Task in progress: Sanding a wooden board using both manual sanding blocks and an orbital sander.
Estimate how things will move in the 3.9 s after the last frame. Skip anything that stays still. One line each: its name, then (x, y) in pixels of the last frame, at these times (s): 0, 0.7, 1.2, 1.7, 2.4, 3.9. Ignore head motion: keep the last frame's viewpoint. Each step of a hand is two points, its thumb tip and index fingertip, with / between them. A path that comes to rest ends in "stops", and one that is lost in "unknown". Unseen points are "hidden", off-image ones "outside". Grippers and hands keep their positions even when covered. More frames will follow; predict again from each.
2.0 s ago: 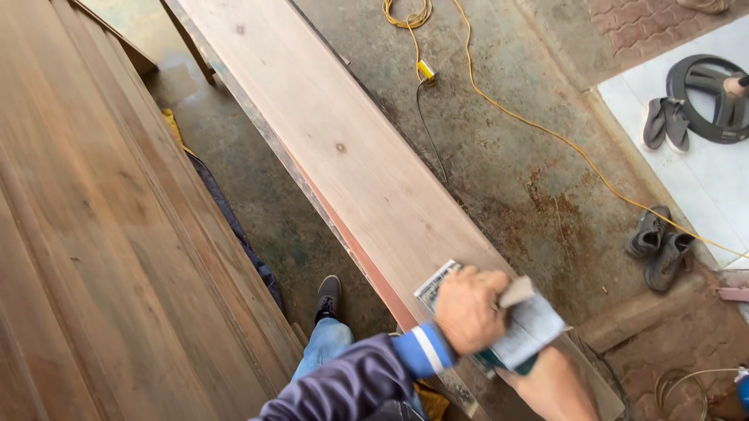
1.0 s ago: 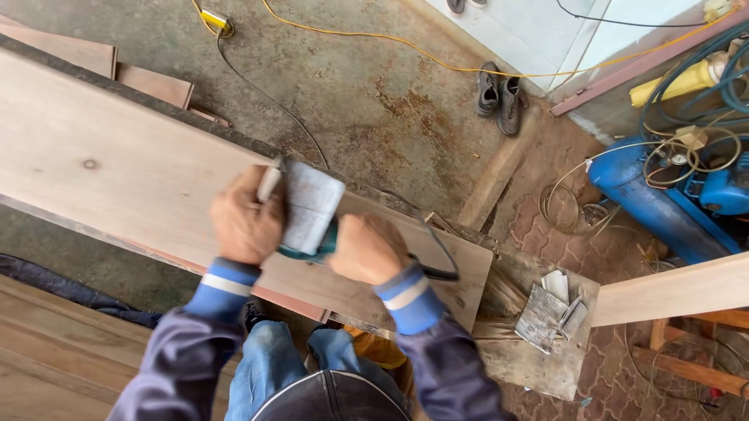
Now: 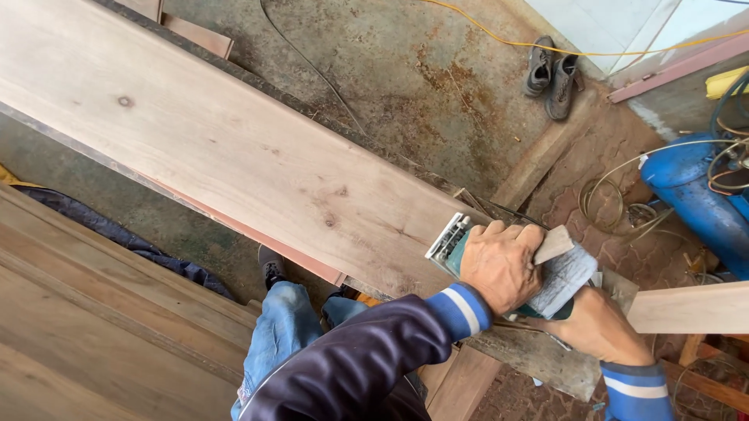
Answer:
teal orbital sander with gray pad on top: (527, 271) (505, 301) (452, 267) (359, 213) (274, 187) (465, 303)
small folded beige sandpaper: (552, 244) (532, 287) (462, 249) (347, 183) (245, 146) (484, 297)
left hand: (535, 265)/(535, 246) (511, 304)/(514, 286) (451, 266)/(447, 250) (344, 193)/(340, 187) (246, 153)/(245, 148) (468, 317)/(466, 296)
right hand: (530, 319)/(546, 282) (525, 347)/(533, 324) (475, 309)/(486, 262) (380, 253)/(389, 229) (301, 228)/(310, 186) (494, 338)/(499, 301)

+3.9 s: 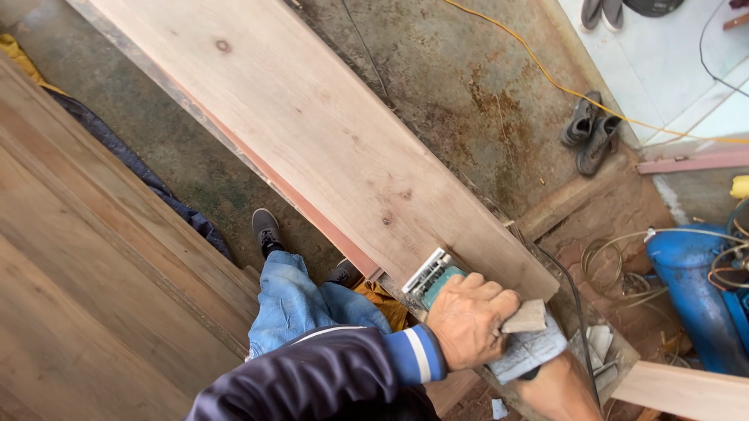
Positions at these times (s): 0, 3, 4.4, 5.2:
teal orbital sander with gray pad on top: (491, 322) (296, 184) (194, 29) outside
small folded beige sandpaper: (525, 317) (313, 146) outside outside
left hand: (503, 331)/(507, 310) (305, 166)/(301, 152) outside outside

